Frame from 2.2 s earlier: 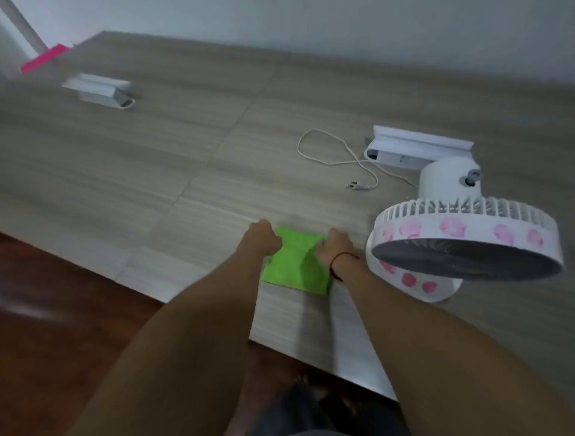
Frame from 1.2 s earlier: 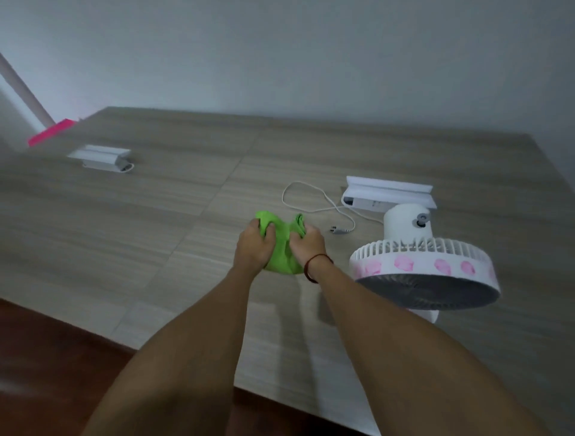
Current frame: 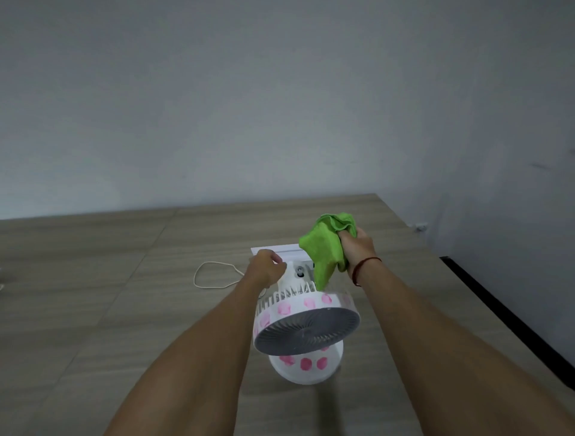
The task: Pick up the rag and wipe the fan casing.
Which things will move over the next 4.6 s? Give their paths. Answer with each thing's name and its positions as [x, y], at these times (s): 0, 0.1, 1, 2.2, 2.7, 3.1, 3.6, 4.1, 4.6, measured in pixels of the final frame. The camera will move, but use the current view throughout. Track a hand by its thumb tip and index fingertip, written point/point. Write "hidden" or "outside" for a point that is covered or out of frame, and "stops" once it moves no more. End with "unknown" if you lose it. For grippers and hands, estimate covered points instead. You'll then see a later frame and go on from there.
green cleaning rag: [326, 245] [327, 244] [325, 228] [314, 257] [309, 264] [322, 258] [321, 258] [323, 256] [332, 269]
white desk fan: [305, 322] [305, 320] [304, 298] [300, 290] [290, 287] [291, 285] [289, 283] [288, 280] [292, 279]
left hand: [284, 262]/[281, 265] [295, 268]/[285, 264] [296, 256]/[295, 260] [303, 231]/[300, 247] [285, 253]/[283, 271] [280, 252]/[277, 271] [283, 252]/[276, 273] [279, 250]/[276, 270] [279, 254]/[272, 270]
right hand: [337, 233]/[331, 232] [338, 232]/[333, 231] [336, 218]/[331, 214] [335, 248]/[338, 241] [311, 255]/[315, 247] [325, 256]/[324, 260] [329, 257]/[323, 260] [328, 252]/[323, 260] [333, 269]/[325, 272]

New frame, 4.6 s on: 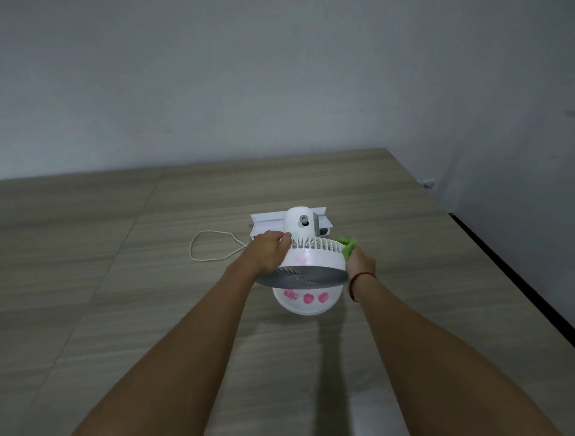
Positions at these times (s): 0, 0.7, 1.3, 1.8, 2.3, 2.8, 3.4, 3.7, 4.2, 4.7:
green cleaning rag: [348, 246] [311, 236] [330, 248] [306, 251] [302, 249] [295, 242] [263, 230] [269, 233] [256, 235] [266, 228]
white desk fan: [305, 263] [297, 266] [307, 270] [307, 270] [308, 270] [300, 268] [299, 258] [293, 257] [293, 255] [293, 250]
left hand: [288, 232]/[281, 253] [283, 235]/[281, 253] [323, 228]/[313, 229] [290, 229]/[269, 215] [302, 247]/[284, 224] [323, 251]/[319, 233] [257, 233]/[265, 234] [263, 230]/[268, 227] [252, 237]/[259, 235] [255, 230]/[269, 232]
right hand: [350, 247]/[339, 249] [311, 242]/[308, 226] [346, 230]/[346, 231] [348, 230]/[349, 228] [337, 245]/[335, 259] [334, 244]/[330, 251] [330, 225]/[327, 239] [309, 218]/[310, 227] [313, 219]/[313, 239] [317, 221]/[319, 241]

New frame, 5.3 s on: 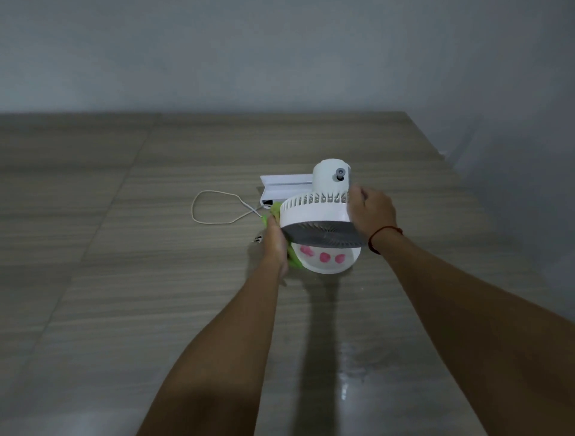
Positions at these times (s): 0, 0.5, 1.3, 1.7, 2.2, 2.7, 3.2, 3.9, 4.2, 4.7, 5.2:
green cleaning rag: [279, 229] [323, 199] [361, 207] [379, 213] [377, 197] [381, 204] [383, 205] [353, 208] [356, 210] [368, 209] [316, 233]
left hand: [274, 213]/[296, 214] [356, 210]/[342, 181] [311, 197]/[309, 187] [312, 196]/[310, 185] [314, 194]/[314, 185] [311, 197]/[311, 187] [311, 194]/[310, 185] [357, 189]/[326, 181] [342, 193]/[330, 183] [336, 185]/[332, 193] [306, 202]/[307, 211]
right hand: [357, 187]/[359, 210] [361, 162]/[341, 194] [346, 193]/[363, 183] [384, 198]/[369, 190] [390, 184]/[372, 189] [381, 196]/[367, 199] [389, 195]/[374, 192] [375, 186]/[385, 170] [374, 186]/[385, 210] [377, 192]/[383, 192] [330, 222]/[323, 202]

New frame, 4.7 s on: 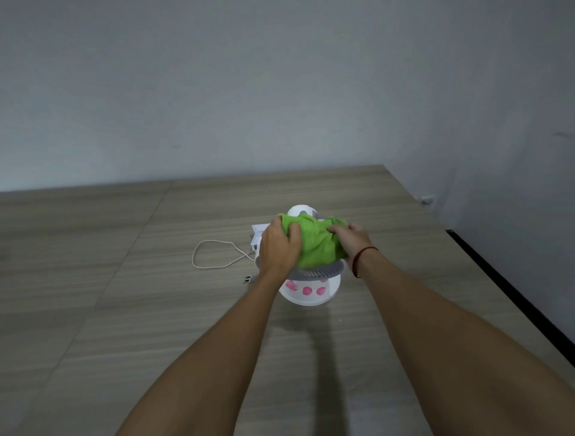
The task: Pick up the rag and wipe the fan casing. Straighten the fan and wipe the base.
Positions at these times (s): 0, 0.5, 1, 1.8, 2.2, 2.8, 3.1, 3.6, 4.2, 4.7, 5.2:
green cleaning rag: [314, 241] [275, 261] [285, 316] [299, 363] [304, 380] [306, 379] [306, 379] [306, 379] [304, 378] [310, 373] [321, 343]
white desk fan: [307, 261] [307, 261] [307, 261] [307, 261] [307, 261] [301, 253] [301, 253] [300, 283] [301, 307] [301, 307] [300, 292]
left hand: [289, 224]/[288, 231] [267, 238]/[269, 245] [265, 303]/[272, 306] [286, 353]/[286, 332] [288, 355]/[286, 339] [272, 279]/[270, 271] [273, 285]/[279, 275] [268, 320]/[269, 316] [294, 367]/[276, 358] [303, 364]/[296, 348] [293, 339]/[277, 313]
right hand: [327, 229]/[330, 228] [287, 253]/[284, 238] [296, 289]/[301, 283] [307, 353]/[304, 339] [316, 348]/[316, 337] [339, 282]/[337, 279] [334, 282]/[330, 270] [330, 307]/[327, 299] [314, 361]/[326, 361] [317, 357]/[323, 343] [303, 342]/[312, 314]

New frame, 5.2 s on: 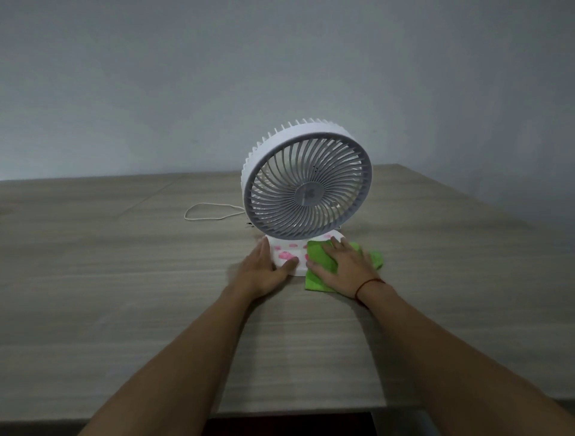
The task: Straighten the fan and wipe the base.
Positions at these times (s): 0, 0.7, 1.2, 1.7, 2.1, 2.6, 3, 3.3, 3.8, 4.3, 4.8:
green cleaning rag: [331, 265] [341, 254] [346, 255] [337, 256] [333, 257] [341, 256] [324, 259] [351, 253] [329, 261] [323, 260] [324, 265]
left hand: [296, 257]/[278, 237] [299, 262]/[270, 238] [299, 263]/[271, 240] [299, 261]/[277, 244] [283, 261]/[268, 242] [282, 261]/[269, 242] [282, 260]/[269, 242] [281, 260]/[270, 241] [282, 261]/[269, 242] [283, 261]/[269, 240] [313, 257]/[311, 259]
right hand: [309, 261]/[320, 242] [315, 237]/[318, 233] [331, 247]/[331, 236] [308, 251]/[306, 239] [307, 249]/[307, 240] [322, 249]/[323, 238] [295, 258]/[292, 246] [332, 246]/[334, 237] [306, 259]/[300, 248] [291, 255]/[289, 245] [350, 257]/[339, 244]

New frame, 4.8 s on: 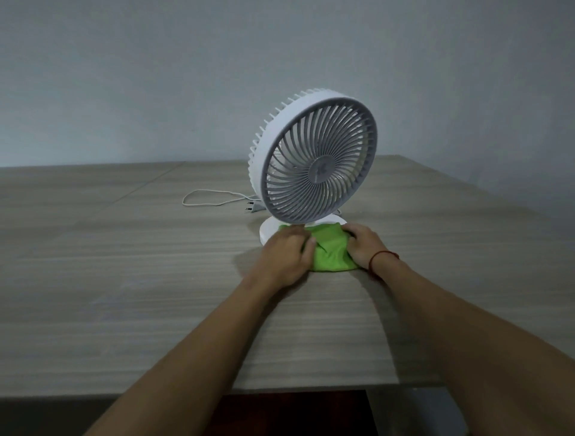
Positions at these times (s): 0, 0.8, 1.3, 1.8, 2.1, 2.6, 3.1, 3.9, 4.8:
green cleaning rag: [325, 247] [297, 244] [283, 246] [261, 239] [260, 243] [266, 238] [263, 249] [280, 242] [290, 243]
white desk fan: [314, 171] [303, 171] [304, 171] [306, 169] [306, 167] [305, 167] [304, 168] [299, 171] [298, 170]
left hand: [314, 238]/[311, 241] [298, 235]/[288, 235] [317, 245]/[309, 231] [300, 233]/[279, 219] [282, 240]/[277, 227] [289, 232]/[284, 225] [291, 247]/[291, 230] [316, 238]/[316, 228] [324, 240]/[319, 225]
right hand: [351, 240]/[340, 228] [334, 228]/[325, 224] [327, 234]/[326, 224] [330, 234]/[329, 232] [327, 234]/[328, 230] [327, 234]/[327, 227] [326, 234]/[326, 225] [334, 240]/[330, 228] [335, 214]/[330, 235]

